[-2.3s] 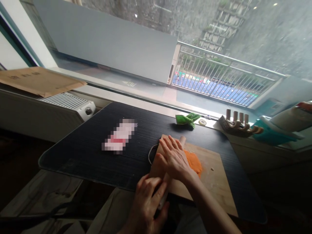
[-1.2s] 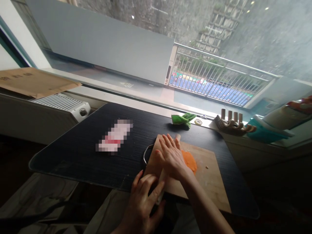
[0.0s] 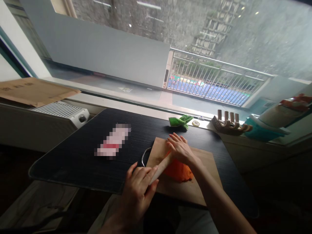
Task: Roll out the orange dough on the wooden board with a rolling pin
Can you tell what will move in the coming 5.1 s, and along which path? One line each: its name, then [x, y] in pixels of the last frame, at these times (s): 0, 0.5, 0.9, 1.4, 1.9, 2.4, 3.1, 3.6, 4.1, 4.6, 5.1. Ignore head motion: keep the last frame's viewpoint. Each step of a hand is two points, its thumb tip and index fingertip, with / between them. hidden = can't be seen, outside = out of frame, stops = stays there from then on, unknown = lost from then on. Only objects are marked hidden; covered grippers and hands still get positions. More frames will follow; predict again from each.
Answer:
wooden rolling pin: [162, 165] [161, 156] [171, 163] [172, 160] [174, 160] [173, 164] [175, 155] [179, 160] [175, 164] [170, 169] [169, 172]
left hand: [154, 182]/[162, 170] [151, 167]/[158, 158] [156, 169]/[164, 161] [155, 163]/[163, 156] [161, 155]/[166, 150] [161, 156]/[164, 153] [169, 152]/[172, 146] [184, 150]/[180, 141] [175, 157]/[177, 148] [168, 165]/[172, 153] [164, 172]/[172, 157]
right hand: [170, 146]/[167, 143] [167, 139]/[168, 135] [185, 162]/[186, 151] [188, 166]/[188, 156] [186, 157]/[185, 150] [185, 166]/[187, 155] [185, 153]/[188, 147] [193, 182]/[197, 166] [188, 198]/[187, 179] [219, 177]/[214, 166] [212, 173]/[211, 164]

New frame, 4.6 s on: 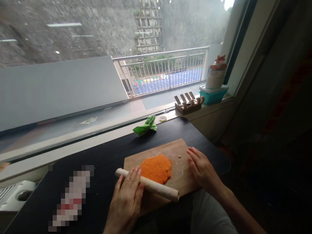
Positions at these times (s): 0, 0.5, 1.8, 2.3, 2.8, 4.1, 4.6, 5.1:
wooden rolling pin: [146, 184] [145, 188] [147, 193] [146, 200] [148, 191] [146, 199] [149, 186] [152, 169]
left hand: [142, 182]/[143, 166] [141, 192]/[142, 172] [153, 180]/[151, 161] [151, 189]/[152, 170] [152, 178]/[153, 163] [150, 198]/[152, 177] [158, 179]/[156, 162] [165, 151]/[160, 143]

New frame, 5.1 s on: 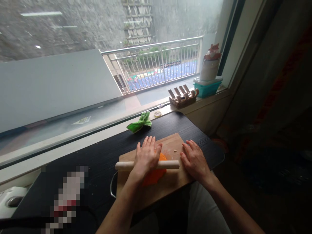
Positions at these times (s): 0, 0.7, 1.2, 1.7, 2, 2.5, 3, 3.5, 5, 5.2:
wooden rolling pin: [147, 165] [147, 169] [148, 190] [150, 183] [154, 193] [155, 196] [153, 196] [147, 184] [145, 187] [140, 179]
left hand: [159, 147]/[155, 140] [158, 151]/[156, 144] [137, 204]/[137, 190] [137, 204]/[142, 188] [144, 209]/[146, 193] [143, 214]/[146, 198] [142, 211]/[143, 196] [133, 200]/[135, 188] [132, 204]/[132, 191] [124, 199]/[126, 188]
right hand: [183, 153]/[182, 144] [184, 154]/[182, 144] [165, 167]/[161, 156] [148, 155]/[148, 146] [158, 164]/[155, 156] [163, 168]/[159, 157] [160, 167]/[158, 155] [150, 155]/[150, 146] [148, 155]/[149, 146] [140, 149]/[144, 141]

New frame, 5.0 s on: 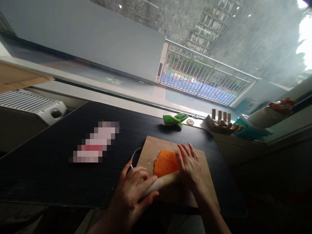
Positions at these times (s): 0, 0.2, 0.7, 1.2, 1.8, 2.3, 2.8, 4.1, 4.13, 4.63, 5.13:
wooden rolling pin: [166, 181] [165, 171] [165, 170] [167, 187] [168, 188] [172, 195] [168, 183] [171, 190] [173, 193] [164, 176] [163, 167]
left hand: [152, 188]/[159, 178] [150, 180]/[158, 172] [152, 180]/[158, 171] [156, 195]/[163, 183] [156, 197]/[163, 185] [159, 208]/[165, 197] [153, 197]/[163, 189] [158, 207]/[167, 199] [160, 211]/[168, 203] [152, 189]/[160, 180] [149, 183]/[155, 173]
right hand: [178, 154]/[179, 146] [174, 144]/[176, 137] [173, 143]/[175, 136] [181, 163]/[182, 151] [182, 166]/[185, 153] [185, 177]/[187, 160] [178, 159]/[180, 148] [181, 167]/[182, 153] [184, 174]/[185, 158] [172, 148]/[174, 140] [165, 138]/[169, 132]

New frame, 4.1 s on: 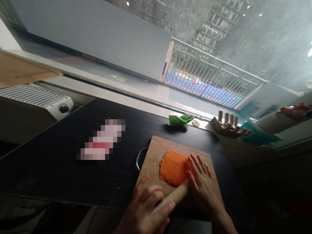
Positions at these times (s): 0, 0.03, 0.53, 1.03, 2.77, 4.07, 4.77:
wooden rolling pin: [177, 194] [179, 197] [170, 179] [168, 170] [180, 182] stops
left hand: [165, 212]/[174, 203] [166, 216]/[175, 208] [158, 192]/[167, 183] [156, 186]/[162, 175] [163, 200]/[170, 193] [170, 210]/[176, 200] [170, 208]/[179, 194]
right hand: [187, 171]/[187, 156] [190, 177]/[190, 161] [178, 150]/[180, 141] [171, 139]/[175, 133] [184, 160]/[183, 150] [186, 161]/[184, 149] [182, 153]/[180, 142]

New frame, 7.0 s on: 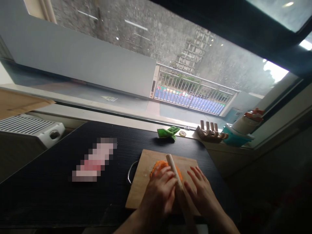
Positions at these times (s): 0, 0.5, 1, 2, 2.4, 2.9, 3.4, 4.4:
wooden rolling pin: [179, 187] [188, 174] [189, 171] [182, 162] [180, 166] [178, 169] [181, 166] [182, 162]
left hand: [173, 185]/[180, 181] [187, 163]/[187, 161] [189, 157]/[186, 151] [182, 152]/[183, 148] [179, 154]/[178, 148] [179, 161]/[177, 152] [179, 157]/[178, 150] [181, 152]/[180, 150]
right hand: [185, 180]/[184, 170] [199, 190]/[195, 177] [198, 187]/[199, 174] [196, 175]/[194, 168] [198, 177]/[195, 169] [197, 178]/[196, 170] [200, 177]/[198, 169] [202, 176]/[200, 168]

